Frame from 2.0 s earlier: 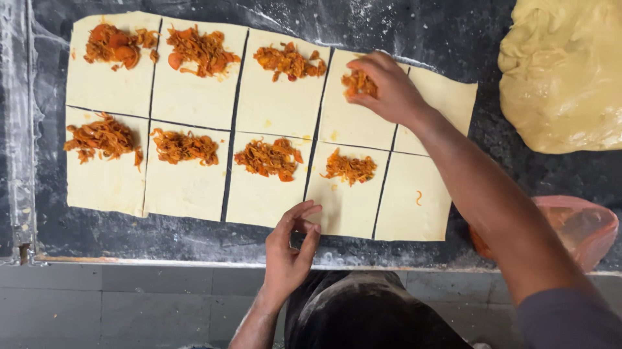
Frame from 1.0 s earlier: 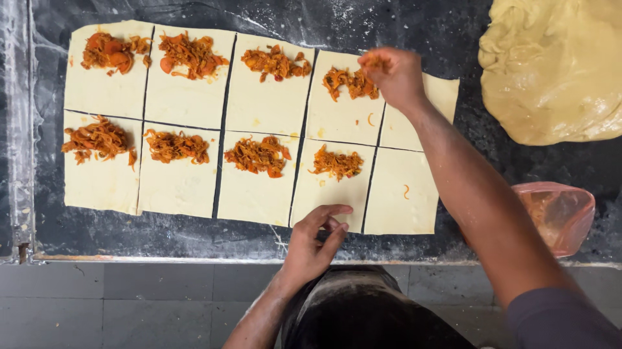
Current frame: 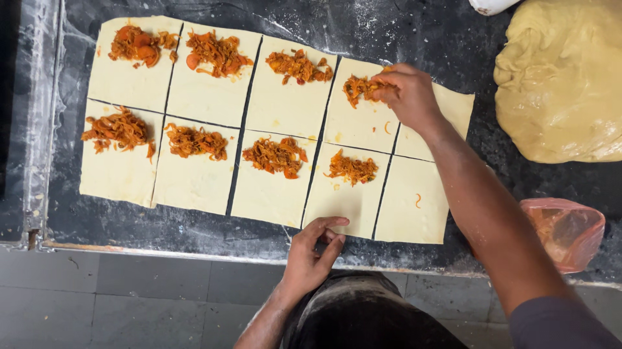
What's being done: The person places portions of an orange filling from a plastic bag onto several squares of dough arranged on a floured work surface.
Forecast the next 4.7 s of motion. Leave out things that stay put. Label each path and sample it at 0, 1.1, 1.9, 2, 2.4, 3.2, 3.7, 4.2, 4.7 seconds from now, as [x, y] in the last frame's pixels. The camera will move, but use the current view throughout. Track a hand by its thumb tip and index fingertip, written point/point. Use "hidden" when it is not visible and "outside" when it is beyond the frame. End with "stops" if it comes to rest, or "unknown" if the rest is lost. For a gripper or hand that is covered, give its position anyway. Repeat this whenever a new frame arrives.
pink plastic bag of orange filling: [564, 233] [531, 242] [527, 249] [539, 266] [540, 265] [509, 234] [496, 229] stops
portion of orange filling: hidden hidden hidden hidden hidden [558, 234] [447, 105] [432, 101] [439, 104]
left hand: [341, 238]/[346, 222] [525, 234]/[528, 217] [496, 271]/[512, 228] [493, 270]/[507, 226] [496, 269]/[514, 227] [481, 227]/[475, 182] [426, 236]/[428, 207] [405, 225]/[409, 207] [401, 232]/[403, 213]
right hand: [375, 97]/[375, 81] [501, 218]/[494, 215] [480, 228]/[475, 209] [484, 227]/[474, 214] [491, 240]/[480, 228] [548, 229]/[539, 214] [436, 105]/[435, 95] [422, 105]/[423, 88] [447, 111]/[445, 91]

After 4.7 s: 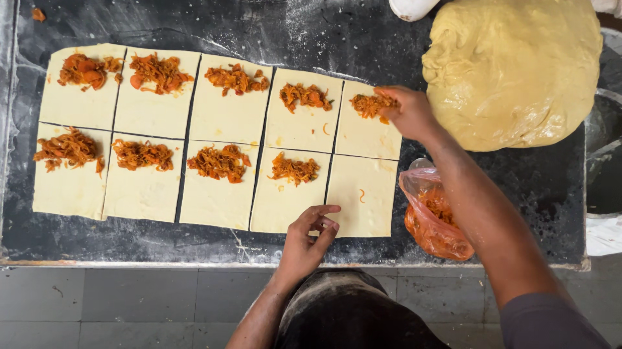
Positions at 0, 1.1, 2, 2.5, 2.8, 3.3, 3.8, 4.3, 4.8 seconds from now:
pink plastic bag of orange filling: [433, 213] [448, 215] [449, 230] [457, 241] [456, 242] [451, 250] stops
portion of orange filling: hidden hidden hidden hidden [446, 243] [384, 176] [357, 180] [362, 178] [362, 178]
left hand: [335, 227]/[338, 209] [411, 188]/[408, 169] [437, 259]/[449, 226] [437, 260]/[445, 225] [426, 242]/[431, 204] [446, 285]/[457, 245] [341, 238]/[340, 217] [339, 236]/[336, 218] [337, 242]/[335, 226]
right hand: [383, 112]/[379, 93] [451, 160]/[444, 138] [410, 233]/[411, 210] [436, 231]/[426, 217] [449, 236]/[440, 224] [380, 189]/[371, 168] [364, 191]/[358, 169] [368, 192]/[369, 166] [391, 168]/[390, 157]

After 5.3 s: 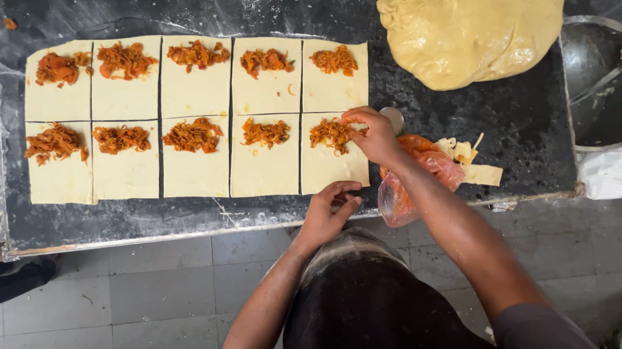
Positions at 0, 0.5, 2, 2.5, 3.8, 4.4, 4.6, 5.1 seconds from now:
pink plastic bag of orange filling: [420, 179] [420, 179] [404, 174] [401, 165] stops
handful of orange filling: hidden hidden hidden [464, 154] [263, 96] [210, 124] [210, 124] [200, 94]
left hand: [358, 201]/[358, 188] [340, 206]/[339, 193] [386, 200]/[379, 169] [285, 186]/[277, 168] [196, 205]/[192, 192] [188, 214]/[184, 204] [196, 211]/[192, 200] [193, 220]/[188, 209]
right hand: [349, 132]/[341, 118] [344, 138]/[339, 119] [394, 169]/[387, 159] [459, 163]/[452, 146] [267, 87]/[256, 88] [209, 131]/[199, 125] [204, 135]/[205, 123] [197, 92]/[192, 93]

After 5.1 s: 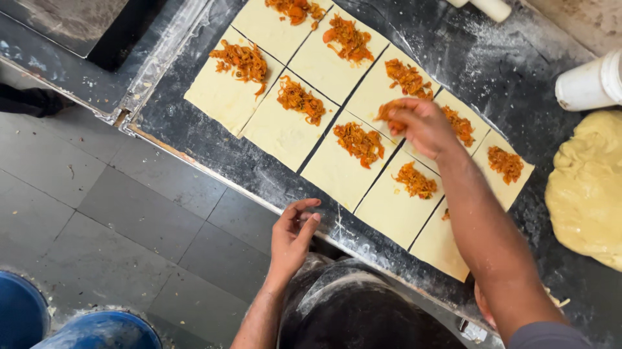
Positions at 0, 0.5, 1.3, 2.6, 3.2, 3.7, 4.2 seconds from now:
pink plastic bag of orange filling: [483, 302] [483, 302] [483, 302] [503, 285] [483, 266] [489, 279] [498, 285]
handful of orange filling: [393, 116] [370, 28] [571, 225] [537, 292] hidden hidden hidden
left hand: [317, 217]/[316, 202] [298, 217]/[297, 204] [392, 227]/[402, 212] [522, 302]/[545, 282] [503, 312]/[533, 253] [534, 288]/[528, 273] [570, 303]/[558, 324]
right hand: [392, 113]/[386, 110] [358, 29]/[359, 28] [588, 230]/[575, 223] [528, 311]/[542, 286] [546, 303]/[556, 294] [581, 331]/[591, 322] [602, 339]/[589, 333]

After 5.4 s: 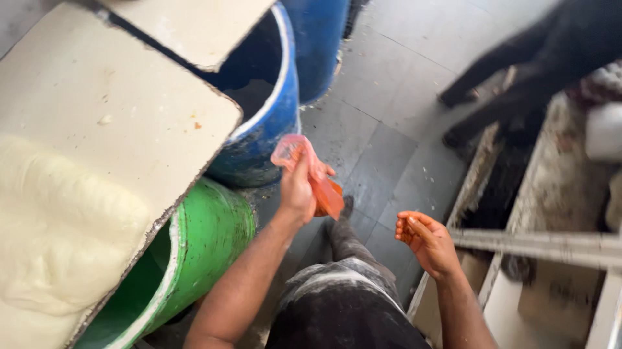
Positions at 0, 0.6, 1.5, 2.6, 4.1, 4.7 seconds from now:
pink plastic bag of orange filling: [311, 176] outside hidden hidden hidden hidden
left hand: [304, 149]/[312, 164] outside [381, 109]/[388, 107] [588, 290]/[591, 294] outside outside
right hand: [413, 220]/[400, 218] [379, 59]/[370, 60] [409, 231]/[408, 231] outside outside outside

